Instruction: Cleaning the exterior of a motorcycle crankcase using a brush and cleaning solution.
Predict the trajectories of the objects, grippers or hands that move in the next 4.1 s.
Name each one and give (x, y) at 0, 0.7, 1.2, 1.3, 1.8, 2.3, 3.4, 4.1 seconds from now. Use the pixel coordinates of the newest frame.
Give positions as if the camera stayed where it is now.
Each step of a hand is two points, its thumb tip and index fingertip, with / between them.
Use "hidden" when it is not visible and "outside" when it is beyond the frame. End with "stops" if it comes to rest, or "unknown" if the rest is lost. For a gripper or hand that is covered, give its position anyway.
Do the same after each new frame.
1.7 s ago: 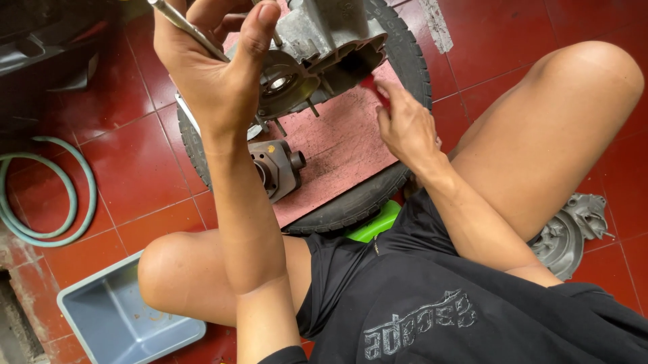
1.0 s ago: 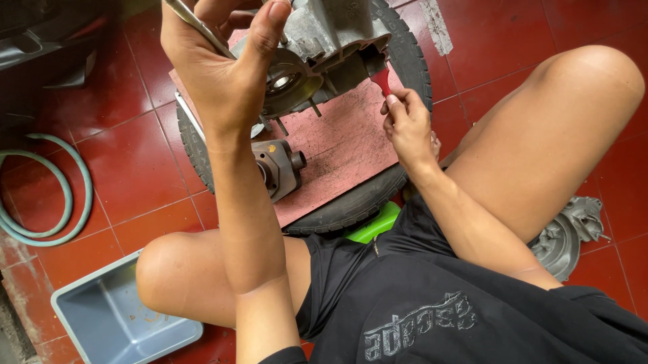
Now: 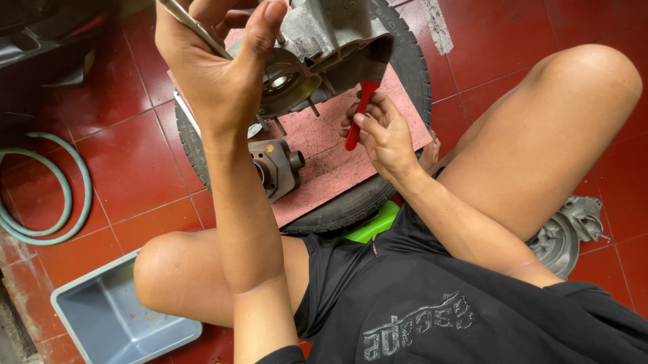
grey metal crankcase with long studs: (308, 49) (307, 56) (293, 76) (293, 78) (305, 80) (298, 66) (289, 58) (286, 56)
red-handled paintbrush: (367, 93) (351, 95) (357, 90) (350, 94) (355, 97) (355, 95) (359, 94) (335, 104)
left hand: (277, 8)/outside (277, 7)/outside (255, 23)/(225, 6) (251, 21)/(222, 5) (261, 22)/outside (265, 14)/outside (261, 5)/outside (260, 1)/outside
right hand: (359, 120)/(362, 94) (356, 117)/(356, 90) (362, 118)/(361, 91) (360, 120)/(358, 93) (366, 120)/(360, 97) (362, 118)/(357, 99) (364, 117)/(354, 103) (349, 125)/(341, 104)

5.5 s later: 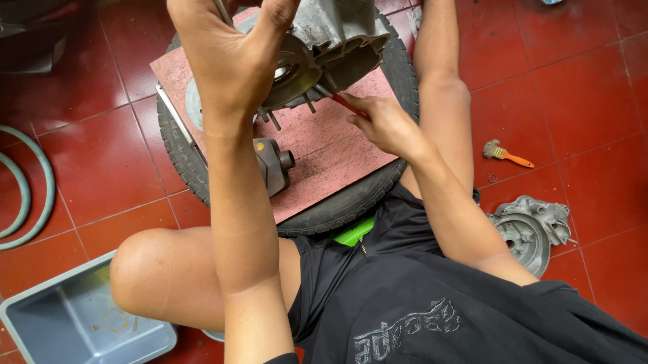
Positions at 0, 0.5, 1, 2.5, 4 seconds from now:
red-handled paintbrush: (338, 99) (357, 108) (319, 119) (347, 40) (371, 42)
right hand: (353, 114)/(344, 93) (376, 130)/(364, 111) (341, 142)/(328, 123) (354, 82)/(361, 50) (358, 105)/(351, 60)

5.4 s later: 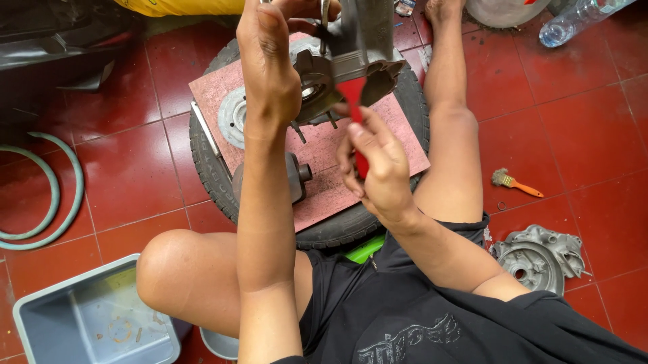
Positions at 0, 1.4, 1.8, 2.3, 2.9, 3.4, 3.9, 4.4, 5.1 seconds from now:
grey metal crankcase with long studs: (331, 59) (339, 58) (344, 56) (326, 69) (320, 62) (346, 53) (332, 64) (335, 58) (334, 67)
red-handled paintbrush: (352, 95) (319, 118) (323, 102) (342, 81) (349, 69) (330, 81) (379, 56) (438, 0) (395, 80)
left hand: (269, 18)/outside (241, 15)/outside (203, 35)/outside (204, 43)/outside (211, 46)/outside (222, 45)/outside (304, 27)/outside (302, 24)/outside (304, 30)/outside
right hand: (346, 134)/(325, 113) (350, 134)/(327, 119) (342, 131)/(320, 117) (349, 119)/(325, 98) (345, 116)/(321, 93) (349, 115)/(321, 97) (409, 83)/(400, 30) (432, 47)/(430, 3) (414, 104)/(403, 80)

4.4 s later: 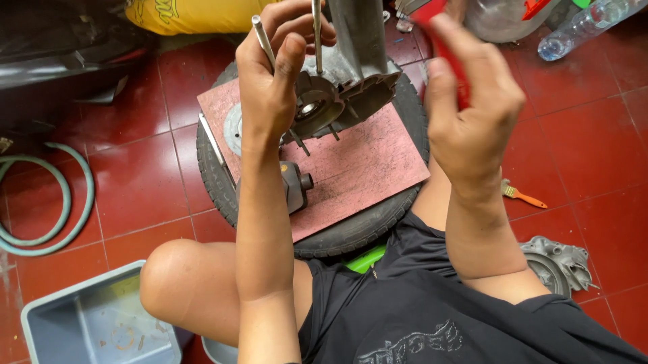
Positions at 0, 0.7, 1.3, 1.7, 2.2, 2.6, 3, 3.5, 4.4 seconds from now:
grey metal crankcase with long studs: (334, 73) (333, 81) (323, 98) (332, 101) (337, 92) (352, 78) (361, 56) (358, 57) (356, 50)
red-handled paintbrush: (431, 18) (393, 93) (445, 132) (442, 106) (421, 92) (408, 118) (476, 29) (366, 55) (397, 29)
left hand: (302, 42)/(315, 5) (304, 48)/(316, 7) (289, 53)/(289, 31) (298, 54)/(301, 39) (297, 49)/(309, 26) (309, 44)/(315, 6) (313, 30)/(315, 4) (324, 34)/outside (325, 37)/(321, 0)
right hand: (427, 62)/(424, 21) (413, 115)/(401, 92) (461, 154)/(463, 137) (464, 130)/(463, 106) (443, 114)/(434, 96) (449, 149)/(419, 110) (482, 87)/(508, 52) (383, 82)/(389, 64) (414, 84)/(421, 68)

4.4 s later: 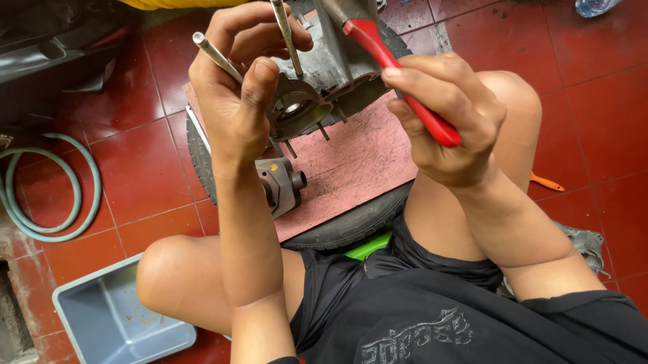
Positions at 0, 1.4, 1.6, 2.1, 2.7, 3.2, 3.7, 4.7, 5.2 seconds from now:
grey metal crankcase with long studs: (318, 71) (338, 69) (339, 69) (326, 68) (331, 68) (339, 67) (339, 68) (332, 73) (331, 75)
red-handled paintbrush: (369, 38) (393, 131) (453, 54) (402, 105) (400, 103) (379, 116) (346, 122) (334, 151) (355, 134)
left hand: (278, 65)/(276, 15) (269, 59)/(269, 13) (267, 59)/(267, 12) (270, 61)/(263, 9) (276, 60)/(269, 10) (279, 59)/(271, 7) (284, 56)/(276, 7) (282, 62)/(271, 9) (292, 51)/outside
right hand: (390, 98)/(396, 81) (404, 152)/(403, 148) (438, 94)/(446, 89) (420, 168)/(405, 136) (407, 144)/(403, 133) (381, 146)/(378, 131) (367, 153)/(354, 144) (356, 186)/(346, 173) (370, 164)/(362, 151)

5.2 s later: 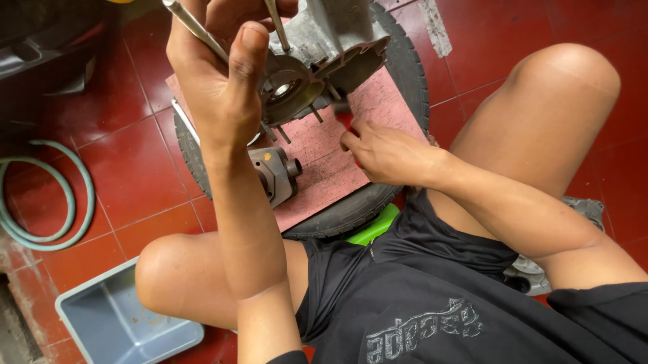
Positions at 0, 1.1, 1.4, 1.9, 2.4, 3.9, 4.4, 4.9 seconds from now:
grey metal crankcase with long studs: (310, 53) (301, 53) (300, 54) (296, 54) (295, 54) (300, 55) (313, 49) (313, 60)
red-handled paintbrush: (346, 120) (355, 94) (360, 97) (362, 78) (378, 79) (537, 0) hidden hidden
left hand: (265, 28)/outside (265, 27)/outside (262, 28)/outside (263, 31)/outside (263, 27)/outside (268, 33)/outside (300, 46)/(264, 1) (266, 40)/outside
right hand: (363, 150)/(355, 137) (373, 122)/(357, 108) (381, 127)/(361, 120) (366, 115)/(358, 96) (375, 129)/(376, 110) (459, 50)/(427, 3) unknown

